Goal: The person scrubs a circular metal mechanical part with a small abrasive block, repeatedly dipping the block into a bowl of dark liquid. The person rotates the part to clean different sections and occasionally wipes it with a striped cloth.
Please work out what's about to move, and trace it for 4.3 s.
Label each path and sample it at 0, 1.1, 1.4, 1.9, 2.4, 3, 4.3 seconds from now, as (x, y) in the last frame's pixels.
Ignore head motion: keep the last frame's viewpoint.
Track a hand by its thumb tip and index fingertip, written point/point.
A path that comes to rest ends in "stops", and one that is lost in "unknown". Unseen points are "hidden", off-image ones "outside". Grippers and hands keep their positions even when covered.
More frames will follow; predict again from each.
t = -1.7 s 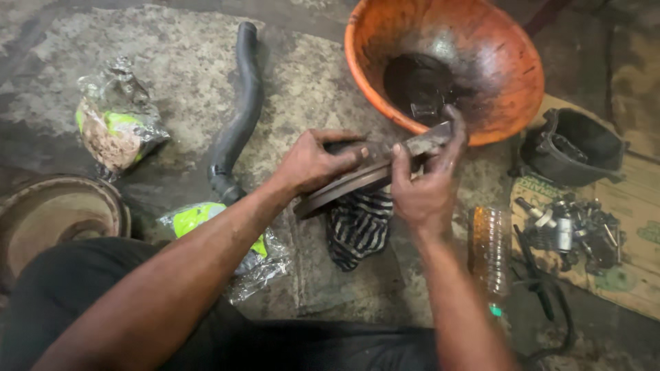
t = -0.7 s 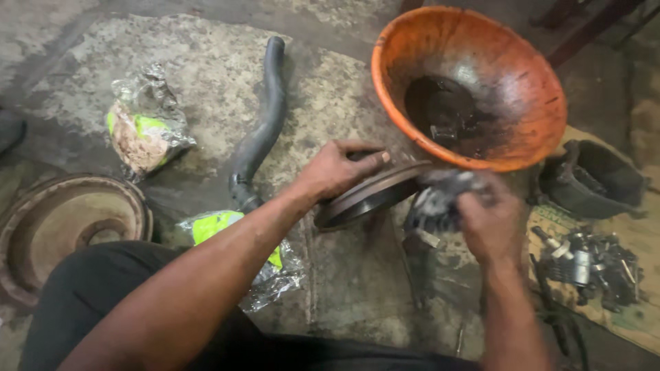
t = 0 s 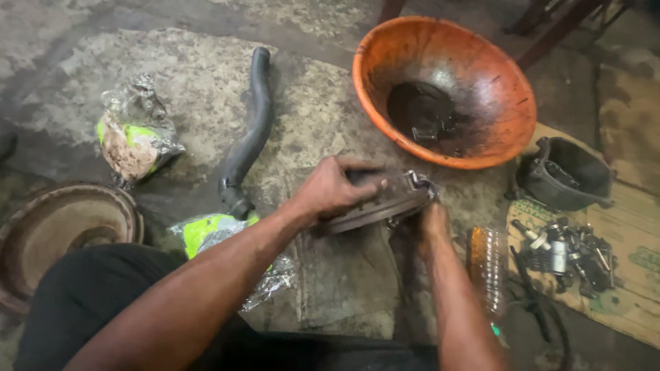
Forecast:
round dark metal brake drum: (371, 204) (355, 188) (365, 196) (362, 196) (349, 200) (362, 197) (362, 202)
small grey abrasive block: (420, 237) (420, 237) (420, 237) (420, 237) hidden hidden (455, 195)
black and white striped cloth: (421, 192) (357, 199) (417, 194) (302, 292) (367, 188) (418, 186) (317, 280)
left hand: (379, 187)/(378, 166) (364, 165)/(365, 155) (366, 168)/(367, 159) (363, 165)/(364, 156) (367, 181)/(376, 158) (365, 174)/(371, 163) (378, 177)/(376, 164)
right hand: (428, 188)/(413, 189) (342, 217)/(350, 195) (427, 183)/(426, 181) (310, 285)/(315, 279) (368, 203)/(371, 190) (418, 177)/(413, 174) (453, 197)/(473, 179)

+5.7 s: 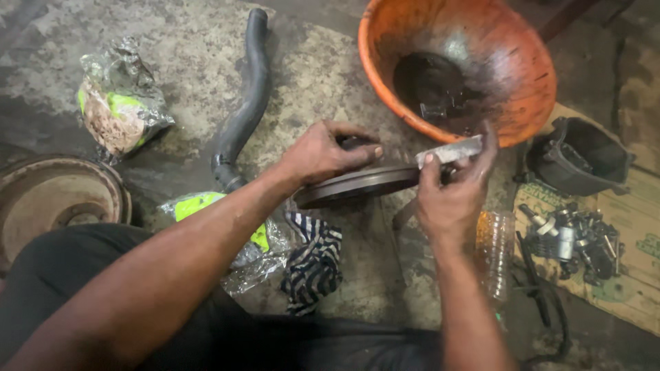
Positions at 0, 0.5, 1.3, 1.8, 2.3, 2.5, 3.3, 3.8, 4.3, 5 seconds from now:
right hand: (430, 166)/(485, 133) (435, 168)/(490, 128) (425, 167)/(482, 123) (431, 161)/(485, 115) (431, 152)/(490, 112) (429, 158)/(484, 119) (430, 155)/(475, 123) (441, 147)/(490, 120) (437, 149)/(483, 119) (439, 149)/(478, 119)

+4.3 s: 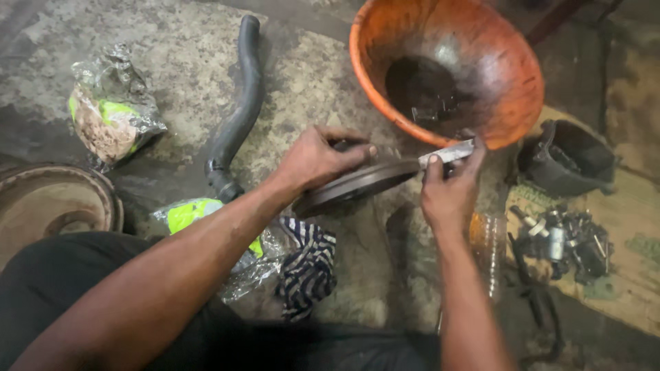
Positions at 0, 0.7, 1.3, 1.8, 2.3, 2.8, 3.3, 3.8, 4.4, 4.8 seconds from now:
round dark metal brake drum: (358, 181) (362, 183) (359, 185) (357, 187) (363, 185) (354, 182) (348, 182) (342, 185) (345, 182) (353, 181)
small grey abrasive block: (447, 154) (448, 147) (449, 155) (438, 179) (453, 155) (447, 150) (425, 156) (417, 160) (420, 158) (439, 152)
left hand: (371, 154)/(366, 144) (374, 157)/(369, 148) (372, 157)/(368, 149) (364, 158)/(364, 143) (367, 163)/(361, 130) (375, 162)/(368, 143) stops
right hand: (432, 152)/(478, 122) (435, 152)/(473, 122) (435, 154)/(476, 123) (426, 178)/(447, 167) (444, 151)/(491, 146) (442, 149)/(476, 128) (414, 163)/(454, 133) (403, 173)/(442, 137) (406, 167)/(445, 133) (424, 156)/(466, 122)

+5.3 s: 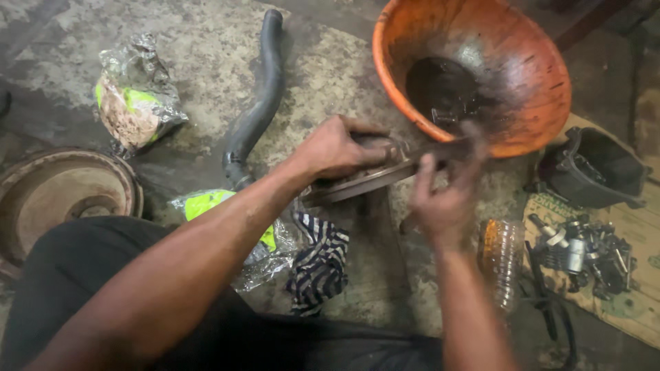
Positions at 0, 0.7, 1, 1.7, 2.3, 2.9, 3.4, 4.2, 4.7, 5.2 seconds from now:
small grey abrasive block: (443, 153) (457, 158) (453, 157) (459, 155) (450, 152) (442, 157) (431, 154) (454, 156) (459, 155) (459, 153)
right hand: (429, 158)/(469, 128) (444, 161)/(489, 130) (439, 165)/(482, 137) (446, 154)/(487, 125) (440, 156)/(481, 120) (425, 160)/(465, 120) (418, 159)/(458, 126) (448, 155)/(472, 134) (445, 147)/(484, 131) (443, 149)/(487, 126)

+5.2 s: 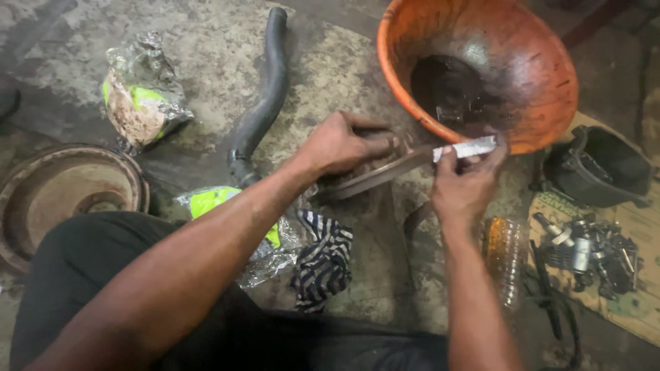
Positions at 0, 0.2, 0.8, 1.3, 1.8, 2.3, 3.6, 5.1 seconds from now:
small grey abrasive block: (464, 149) (461, 151) (464, 152) (465, 153) (465, 152) (460, 158) (447, 161) (419, 161)
right hand: (448, 146)/(493, 123) (444, 154)/(490, 134) (446, 147)/(490, 124) (449, 150)/(499, 126) (449, 149)/(504, 126) (443, 157)/(491, 130) (429, 162)/(472, 144) (407, 164)/(441, 138)

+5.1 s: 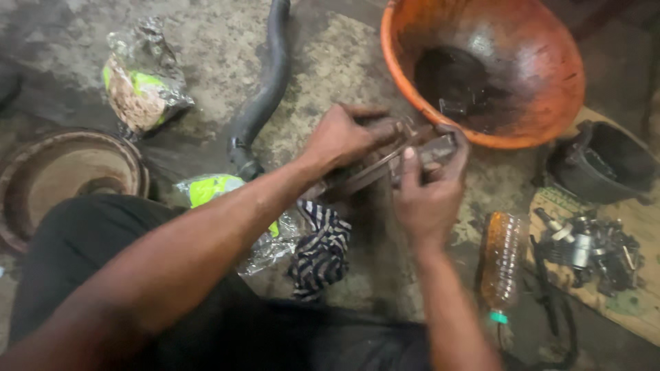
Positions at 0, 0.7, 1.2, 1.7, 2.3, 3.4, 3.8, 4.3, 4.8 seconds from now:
small grey abrasive block: (424, 157) hidden hidden hidden hidden (417, 195) (410, 235) (431, 200) (461, 152)
black and white striped cloth: (320, 250) (349, 247) (431, 145) (421, 206) (385, 169) (296, 280) stops
left hand: (396, 133)/(386, 117) (385, 131)/(386, 118) (391, 134)/(389, 118) (392, 133)/(389, 120) (389, 136)/(388, 119) (383, 130)/(383, 119) (379, 122)/(380, 114) (387, 139)/(388, 123) (390, 143)/(393, 124)
right hand: (411, 160)/(446, 134) (366, 247)/(362, 225) (412, 161)/(445, 135) (432, 193)/(435, 175) (386, 174)/(393, 159) (412, 205)/(410, 192) (389, 249)/(389, 251) (386, 230)/(383, 223) (462, 145)/(482, 132)

